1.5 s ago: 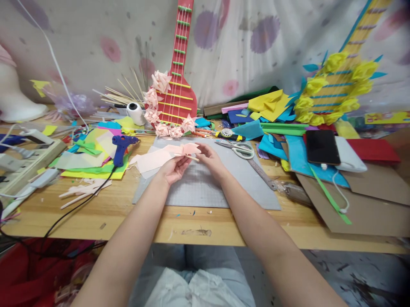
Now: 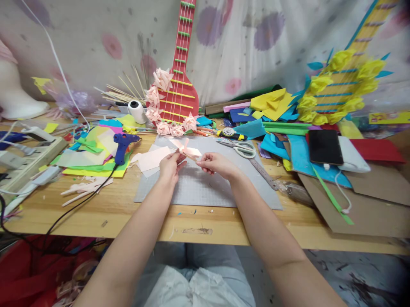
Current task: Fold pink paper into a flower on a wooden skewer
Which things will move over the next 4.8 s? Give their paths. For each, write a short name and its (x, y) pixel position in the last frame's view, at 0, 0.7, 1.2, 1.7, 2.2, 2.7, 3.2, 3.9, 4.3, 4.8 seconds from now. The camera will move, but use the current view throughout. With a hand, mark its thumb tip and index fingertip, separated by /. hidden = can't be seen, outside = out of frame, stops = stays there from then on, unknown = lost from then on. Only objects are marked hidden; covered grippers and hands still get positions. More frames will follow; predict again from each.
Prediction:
wooden skewer: (194, 160) (195, 165) (195, 166) (198, 171) (187, 158) (191, 159) stops
left hand: (181, 149)/(180, 153) (183, 150)/(182, 156) (186, 151)/(184, 156) (188, 151)/(185, 156) (178, 147)/(177, 153) (179, 153)/(175, 152) (182, 157)/(176, 155) (181, 155)/(176, 154) (181, 155)/(175, 153) (182, 158)/(174, 156)
right hand: (195, 163)/(202, 165) (192, 156)/(192, 155) (191, 155)/(193, 155) (196, 149)/(198, 151) (189, 161)/(193, 162) (192, 160)/(195, 163) (192, 160)/(193, 166) stops

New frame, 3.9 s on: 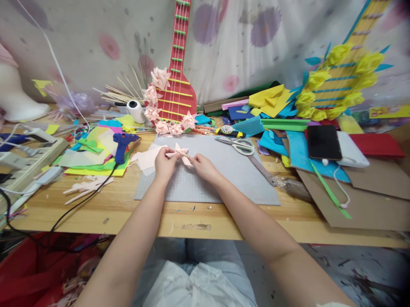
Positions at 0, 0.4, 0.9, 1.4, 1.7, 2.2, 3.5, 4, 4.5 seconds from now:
left hand: (180, 153)/(175, 152) (180, 154)/(173, 151) (180, 157)/(173, 154) (177, 152)/(169, 152) (175, 152)/(167, 152) (175, 152)/(166, 151) (180, 156)/(170, 150) unknown

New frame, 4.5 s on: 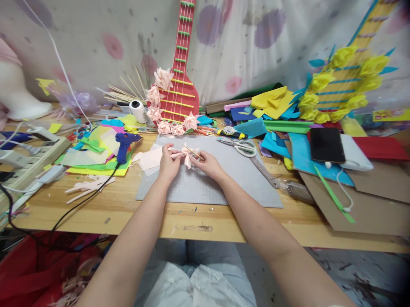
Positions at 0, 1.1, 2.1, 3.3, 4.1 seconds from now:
left hand: (181, 157)/(174, 146) (190, 156)/(184, 151) (186, 163)/(188, 154) (189, 158)/(189, 155) (191, 160)/(190, 155)
right hand: (191, 158)/(195, 161) (197, 157)/(196, 156) (196, 156)/(196, 158) (193, 161)/(189, 155) (195, 159)/(189, 156)

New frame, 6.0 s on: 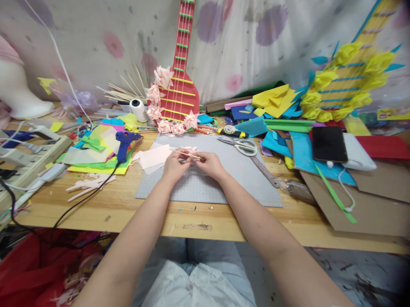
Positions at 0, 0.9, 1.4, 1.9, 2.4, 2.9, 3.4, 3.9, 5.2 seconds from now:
wooden skewer: (192, 155) (190, 155) (192, 153) (192, 152) (193, 149) (194, 149) (193, 145) (196, 142) (187, 152)
right hand: (193, 160)/(189, 155) (193, 159)/(189, 156) (196, 158)/(191, 155) (195, 157)/(192, 157) (196, 156)/(194, 159) (195, 157)/(194, 158) (195, 155)/(194, 157) (198, 152)/(197, 152) (196, 158)/(193, 158)

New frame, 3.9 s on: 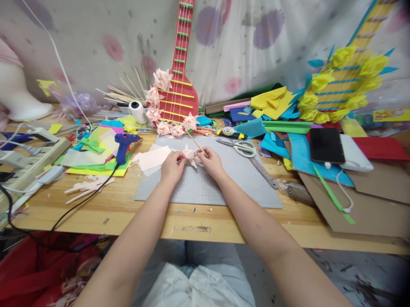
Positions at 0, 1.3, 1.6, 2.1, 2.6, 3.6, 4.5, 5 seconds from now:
pink paper flower: (190, 156) (186, 149) (187, 149) (190, 150) (188, 149) (187, 154) (184, 152) (182, 148)
wooden skewer: (195, 143) (186, 153) (188, 152) (188, 151) (185, 153) (189, 156) (192, 155) (187, 157)
left hand: (185, 160)/(185, 159) (188, 153)/(187, 154) (188, 153)/(186, 155) (185, 154)/(184, 156) (182, 151)/(181, 151) (183, 154)/(180, 148) (179, 153)/(168, 152) (179, 151)/(169, 153)
right hand: (197, 154)/(197, 154) (195, 160)/(193, 159) (196, 158)/(194, 157) (197, 159)/(194, 154) (191, 158)/(195, 154) (193, 157)/(194, 165) (193, 159)/(192, 158) (190, 160)/(190, 162)

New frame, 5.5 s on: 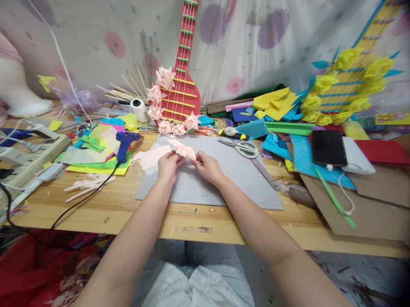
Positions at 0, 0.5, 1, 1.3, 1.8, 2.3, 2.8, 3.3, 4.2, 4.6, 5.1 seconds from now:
left hand: (183, 151)/(181, 151) (182, 150)/(174, 151) (182, 152)/(170, 154) (181, 150)/(173, 152) (184, 153)/(182, 152) (182, 152)/(179, 153) (182, 154)/(180, 155) (184, 153)/(180, 153) (182, 151)/(178, 153) (183, 152)/(181, 154) (182, 153)/(178, 152)
right hand: (192, 161)/(193, 161) (192, 160)/(192, 165) (191, 161)/(191, 163) (192, 159)/(192, 162) (195, 155)/(195, 165) (195, 153)/(194, 163) (192, 156)/(194, 161) (193, 157)/(192, 164) (192, 158)/(188, 151) (192, 157)/(184, 149) (190, 157)/(183, 150)

